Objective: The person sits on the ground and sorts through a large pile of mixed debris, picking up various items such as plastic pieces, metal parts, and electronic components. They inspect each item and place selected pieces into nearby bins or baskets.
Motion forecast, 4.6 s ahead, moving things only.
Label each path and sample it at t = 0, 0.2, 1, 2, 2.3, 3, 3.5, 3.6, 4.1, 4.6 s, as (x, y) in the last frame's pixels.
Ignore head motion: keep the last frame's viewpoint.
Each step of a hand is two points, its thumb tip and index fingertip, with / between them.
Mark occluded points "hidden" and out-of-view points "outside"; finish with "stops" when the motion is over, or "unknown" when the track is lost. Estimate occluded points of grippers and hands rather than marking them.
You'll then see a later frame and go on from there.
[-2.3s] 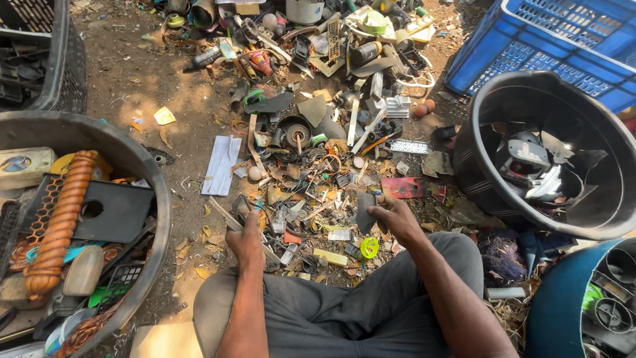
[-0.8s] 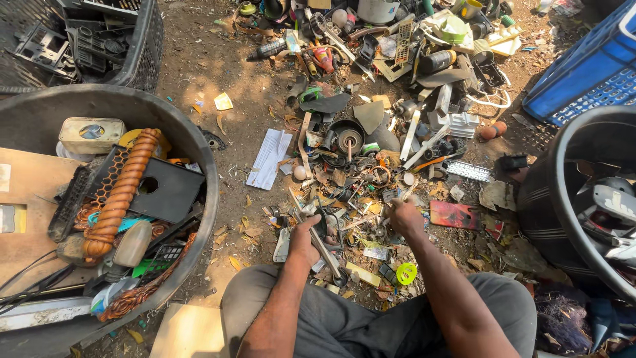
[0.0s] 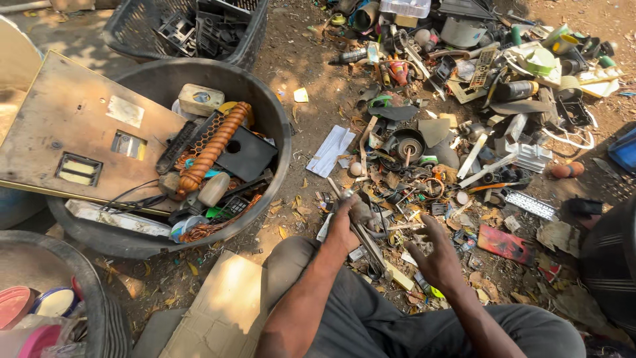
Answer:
bunch of long grey strips and scraps: (362, 225) (290, 171) (228, 192) stops
white trapezoid plastic cover: (325, 229) (325, 229) hidden (408, 246) (411, 245) (406, 248) (404, 241) (413, 240) (406, 240) (403, 235)
small clear plastic container: (359, 217) (359, 217) hidden hidden (396, 235) (409, 259) (411, 255) (412, 254) stops
small beige plastic fitting: hidden hidden hidden hidden hidden hidden (385, 200) (401, 230) hidden hidden
left hand: (354, 190)/(356, 199) (252, 167)/(275, 152) (356, 215)/(350, 197) (360, 226)/(361, 212) (396, 240)/(393, 220) (372, 193)/(371, 187) (385, 199)/(382, 200) (406, 230)/(401, 228) (345, 208)/(339, 207) (374, 218)/(369, 218)
right hand: (405, 244)/(424, 212) (448, 241)/(468, 223) (386, 261)/(392, 235) (414, 244)/(412, 241) (419, 238)/(414, 236) (410, 240)/(412, 237) (412, 233)/(410, 232) (420, 229)/(408, 232) (409, 232)/(415, 224) (412, 233)/(412, 221)

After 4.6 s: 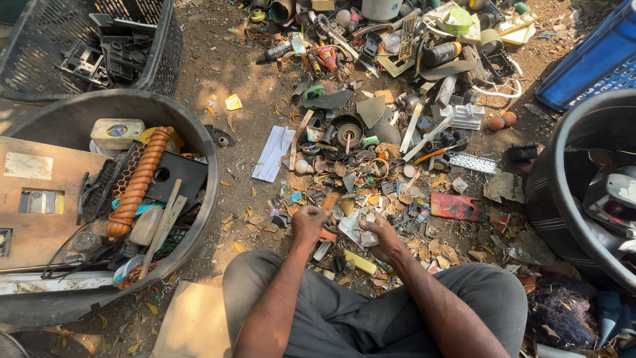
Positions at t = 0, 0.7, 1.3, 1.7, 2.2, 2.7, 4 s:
white trapezoid plastic cover: (356, 227) (362, 229) (357, 230) (357, 232) (355, 230) (361, 226) (188, 156)
small clear plastic container: (368, 239) (373, 241) (367, 240) (368, 242) (366, 242) (370, 239) (171, 173)
handful of small flat scraps: (324, 209) (307, 189) (276, 195) (287, 200) (302, 207) (318, 215) (117, 187)
left hand: (329, 216)/(324, 216) (313, 193)/(309, 191) (281, 199)/(277, 196) (286, 204)/(280, 201) (282, 219)/(275, 216) (330, 220)/(326, 214) (271, 181)/(276, 178)
right hand: (364, 223)/(365, 209) (363, 228)/(374, 212) (356, 229)/(365, 205) (357, 229)/(367, 206) (355, 230)/(366, 206) (372, 221)/(370, 208) (513, 207)/(458, 174)

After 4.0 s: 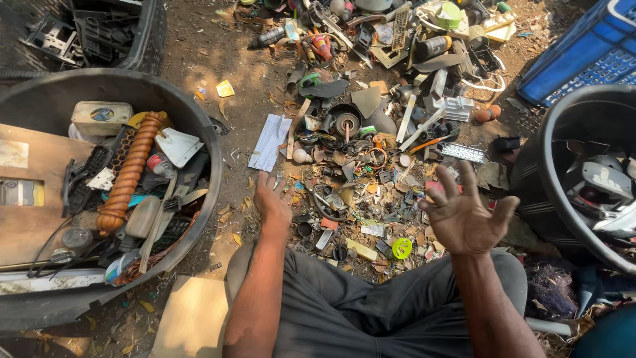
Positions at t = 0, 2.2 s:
left hand: (265, 175)/(268, 172) (321, 206)/(311, 198)
right hand: (506, 199)/(456, 168) outside

